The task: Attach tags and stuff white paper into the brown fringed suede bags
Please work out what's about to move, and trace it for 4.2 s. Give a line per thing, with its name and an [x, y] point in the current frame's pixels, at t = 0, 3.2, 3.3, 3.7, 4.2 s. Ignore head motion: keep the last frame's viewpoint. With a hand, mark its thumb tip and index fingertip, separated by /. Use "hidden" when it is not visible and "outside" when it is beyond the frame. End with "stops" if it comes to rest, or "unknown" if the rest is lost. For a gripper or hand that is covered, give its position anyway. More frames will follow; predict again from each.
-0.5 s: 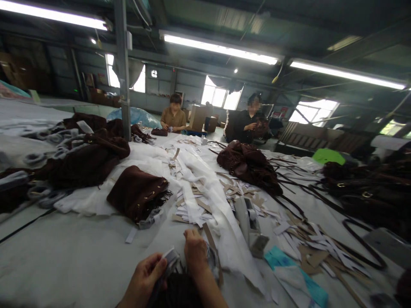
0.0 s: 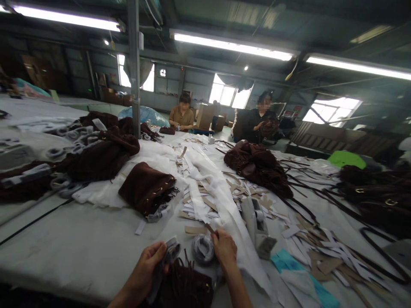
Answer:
strap bundle wrapped in white paper: [171, 248] [183, 271] [182, 272] [183, 274] [185, 274]
tan cardboard strip: [211, 229] outside outside outside outside
left hand: [169, 244]/[170, 257] [181, 275]/[177, 252] [181, 276]/[177, 252] [181, 280]/[177, 254] [182, 284]/[177, 252]
right hand: [217, 232]/[215, 235] [188, 281]/[184, 281] [183, 277]/[181, 282] [183, 292]/[178, 274] [187, 278]/[193, 260]

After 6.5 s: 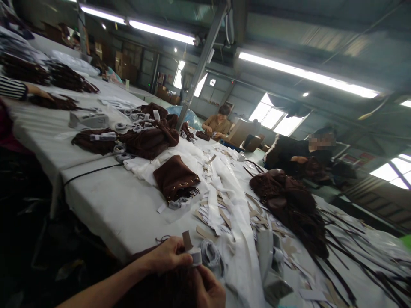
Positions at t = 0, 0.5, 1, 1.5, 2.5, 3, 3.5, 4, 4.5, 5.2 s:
strap bundle wrapped in white paper: [195, 257] [194, 256] [194, 255] [194, 254] [193, 271] [194, 264] [195, 267] [191, 277] [190, 265] [188, 250]

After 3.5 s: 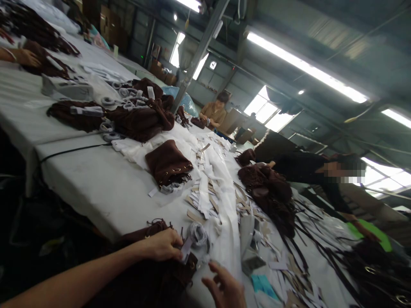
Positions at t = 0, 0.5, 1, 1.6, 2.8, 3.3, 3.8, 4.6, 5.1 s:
strap bundle wrapped in white paper: [187, 248] [183, 256] [182, 246] [182, 234] [184, 234] [185, 234] [184, 230] [183, 229] [182, 227]
left hand: [180, 257]/[175, 258] [177, 261]/[176, 261] [178, 253]/[174, 255] [184, 233]/[179, 238] [188, 235]/[182, 242] [189, 234]/[184, 242] [187, 234]/[182, 239] [184, 232]/[182, 237] [184, 229]/[182, 234]

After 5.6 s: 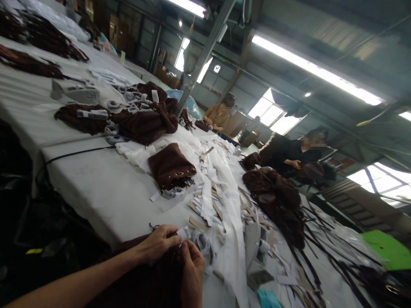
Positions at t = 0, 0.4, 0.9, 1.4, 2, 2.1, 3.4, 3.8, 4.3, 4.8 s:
brown fringed suede bag: [153, 281] [153, 281] [153, 281] [153, 281] [153, 281] [153, 281] [153, 281] [155, 280] [145, 261] [153, 282]
strap bundle wrapped in white paper: [182, 235] [181, 237] [180, 234] [182, 234] [183, 233] [182, 233] [184, 242] [173, 230] [154, 195] [137, 197]
left hand: [184, 238]/[182, 244] [184, 239]/[183, 245] [183, 235]/[180, 243] [185, 239]/[180, 243] [183, 238]/[184, 234] [182, 237]/[182, 231] [187, 249]/[179, 214] [178, 225]/[176, 207] [152, 190]/[157, 190] [163, 225]/[169, 206]
right hand: [183, 242]/[179, 239] [185, 242]/[181, 248] [189, 241]/[179, 246] [186, 248]/[182, 234] [183, 245]/[178, 231] [183, 245]/[178, 231] [181, 238]/[170, 246] [192, 276]/[192, 261] [176, 264]/[180, 256] [200, 273]/[204, 268]

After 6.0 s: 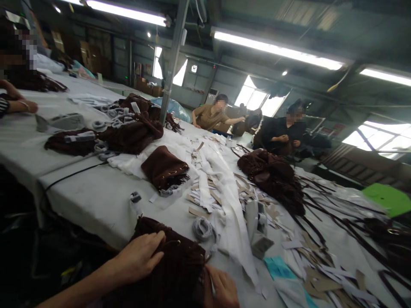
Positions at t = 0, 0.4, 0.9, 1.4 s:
brown fringed suede bag: [168, 267] [159, 264] [153, 274] [151, 269]
left hand: [161, 251]/[165, 247] [160, 258]/[167, 243] [164, 237]/[172, 229] [155, 215]/[154, 219]
right hand: [206, 271]/[202, 265] [165, 240]/[159, 250] [172, 243]/[169, 246] [163, 250]/[163, 249]

